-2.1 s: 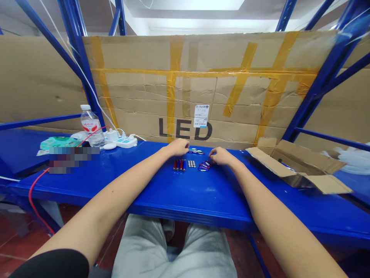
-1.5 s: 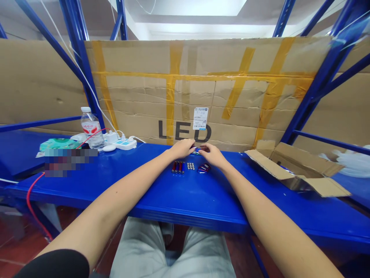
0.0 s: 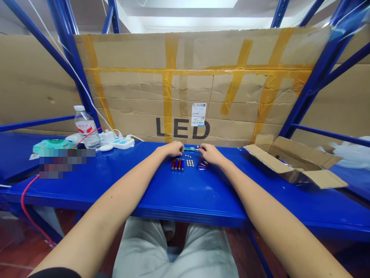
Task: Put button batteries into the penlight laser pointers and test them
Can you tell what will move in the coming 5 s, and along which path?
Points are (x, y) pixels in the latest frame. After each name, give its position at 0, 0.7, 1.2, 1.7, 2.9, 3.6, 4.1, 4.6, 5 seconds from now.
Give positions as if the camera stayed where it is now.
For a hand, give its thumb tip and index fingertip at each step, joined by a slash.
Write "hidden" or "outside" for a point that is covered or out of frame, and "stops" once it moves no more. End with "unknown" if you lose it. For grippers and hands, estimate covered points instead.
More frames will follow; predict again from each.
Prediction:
red laser pointer barrel: (183, 150) (186, 152) (187, 152) (187, 152) (158, 156) (157, 159) (168, 163) (171, 163) (169, 166)
left hand: (181, 155)/(183, 154) (188, 156)/(185, 157) (188, 157)/(185, 157) (189, 158)/(185, 157) (163, 158)/(163, 156) (167, 158)/(164, 155) (171, 162)/(171, 160) (171, 160)/(172, 159) (188, 151)/(192, 145)

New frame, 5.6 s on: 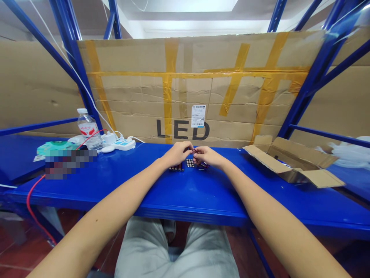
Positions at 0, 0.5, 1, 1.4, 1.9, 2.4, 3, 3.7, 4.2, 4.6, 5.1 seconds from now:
red laser pointer cap: (193, 151) (192, 149) (192, 149) (192, 149) (191, 148) (192, 147) (213, 152) (211, 158) stops
left hand: (191, 151)/(194, 152) (190, 150)/(192, 150) (191, 149)/(193, 149) (190, 149)/(192, 149) (190, 149)/(191, 150) (192, 149)/(192, 148) (179, 144)/(179, 144) (171, 155)/(172, 156) (170, 157)/(172, 158) stops
right hand: (192, 156)/(192, 156) (193, 151)/(188, 149) (192, 151)/(189, 151) (192, 151)/(190, 151) (194, 151)/(189, 151) (193, 151)/(191, 150) (213, 154)/(212, 154) (213, 158)/(209, 158) (210, 160)/(207, 160) (214, 157)/(207, 156) (214, 157)/(207, 156)

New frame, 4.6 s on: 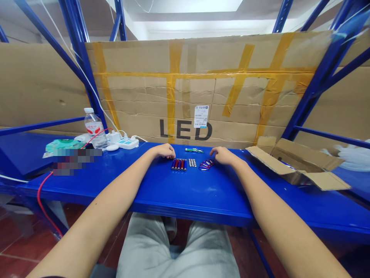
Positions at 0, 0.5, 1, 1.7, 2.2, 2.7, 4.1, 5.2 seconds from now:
green laser pointer barrel: (193, 150) (193, 150) (195, 149) (198, 142) hidden hidden (190, 148) hidden
green laser pointer cap: hidden hidden (201, 152) (204, 143) hidden hidden (200, 147) hidden
left hand: (173, 158)/(174, 159) (174, 158)/(175, 159) (190, 150)/(192, 149) (196, 144)/(198, 143) (199, 150)/(198, 149) (194, 151)/(195, 151) (192, 151)/(192, 152) (193, 154)/(191, 155)
right hand: (217, 158)/(210, 156) (217, 157)/(209, 156) (210, 152)/(204, 152) (207, 142)/(205, 139) (198, 148)/(198, 152) (194, 150)/(197, 156) (198, 148)/(202, 151) (197, 152)/(197, 154)

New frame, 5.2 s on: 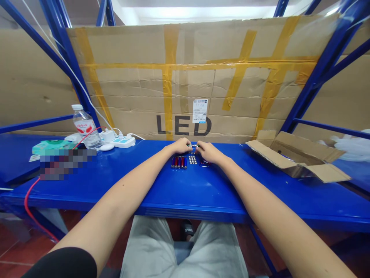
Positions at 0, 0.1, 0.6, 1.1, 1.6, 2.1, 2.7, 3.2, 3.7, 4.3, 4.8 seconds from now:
green laser pointer barrel: hidden hidden hidden hidden (176, 144) (163, 155) (164, 160) (169, 162) (170, 162) (169, 166) (169, 166)
green laser pointer cap: hidden hidden hidden hidden (202, 144) (203, 146) hidden hidden hidden (194, 146) (191, 147)
left hand: (193, 150)/(190, 151) (193, 151)/(189, 152) (193, 153)/(189, 153) (192, 153)/(188, 153) (178, 143)/(178, 144) (167, 156)/(166, 155) (168, 158)/(167, 156) (172, 160)/(171, 158) (172, 159)/(172, 158) (191, 151)/(198, 147) (188, 149)/(188, 148)

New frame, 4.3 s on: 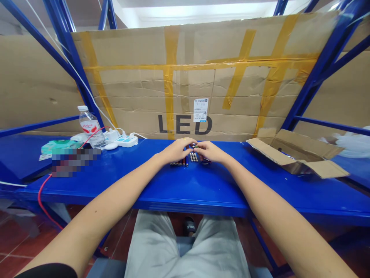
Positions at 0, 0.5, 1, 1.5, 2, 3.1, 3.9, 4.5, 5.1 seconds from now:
green laser pointer cap: (195, 144) (192, 146) (191, 145) (192, 146) (193, 144) (195, 145) (220, 144) (220, 152) (219, 154)
left hand: (192, 150)/(198, 145) (189, 148)/(189, 147) (188, 147)/(192, 147) (189, 148)/(192, 148) (191, 145)/(191, 143) (194, 147)/(195, 148) (174, 144)/(174, 145) (171, 153)/(172, 155) (174, 154)/(173, 155)
right hand: (193, 149)/(197, 154) (195, 149)/(193, 150) (194, 148)/(192, 152) (191, 148)/(193, 149) (192, 143)/(196, 143) (194, 150)/(198, 145) (220, 146)/(219, 145) (220, 155)/(220, 154) (220, 155)/(219, 155)

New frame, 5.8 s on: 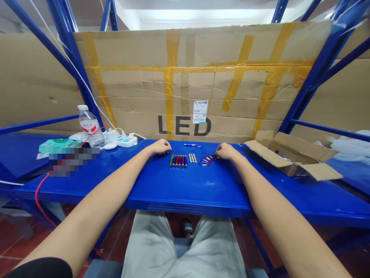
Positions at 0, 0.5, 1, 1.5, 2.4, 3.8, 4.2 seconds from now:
blue laser pointer: (193, 145) (196, 144) (195, 134) (197, 143) (193, 145) (190, 147) (190, 148)
blue laser pointer cap: hidden hidden (199, 135) (199, 144) (204, 144) (195, 146) (196, 146)
left hand: (171, 150)/(170, 152) (195, 146)/(194, 143) (191, 135)/(193, 134) (195, 146)/(194, 146) (190, 150)/(192, 151) (191, 151)/(189, 152) (192, 153)/(188, 152)
right hand: (217, 156)/(216, 158) (215, 148)/(213, 150) (199, 140)/(197, 137) (197, 146)/(200, 150) (204, 145)/(203, 148) (197, 147)/(196, 149) (197, 148)/(196, 149)

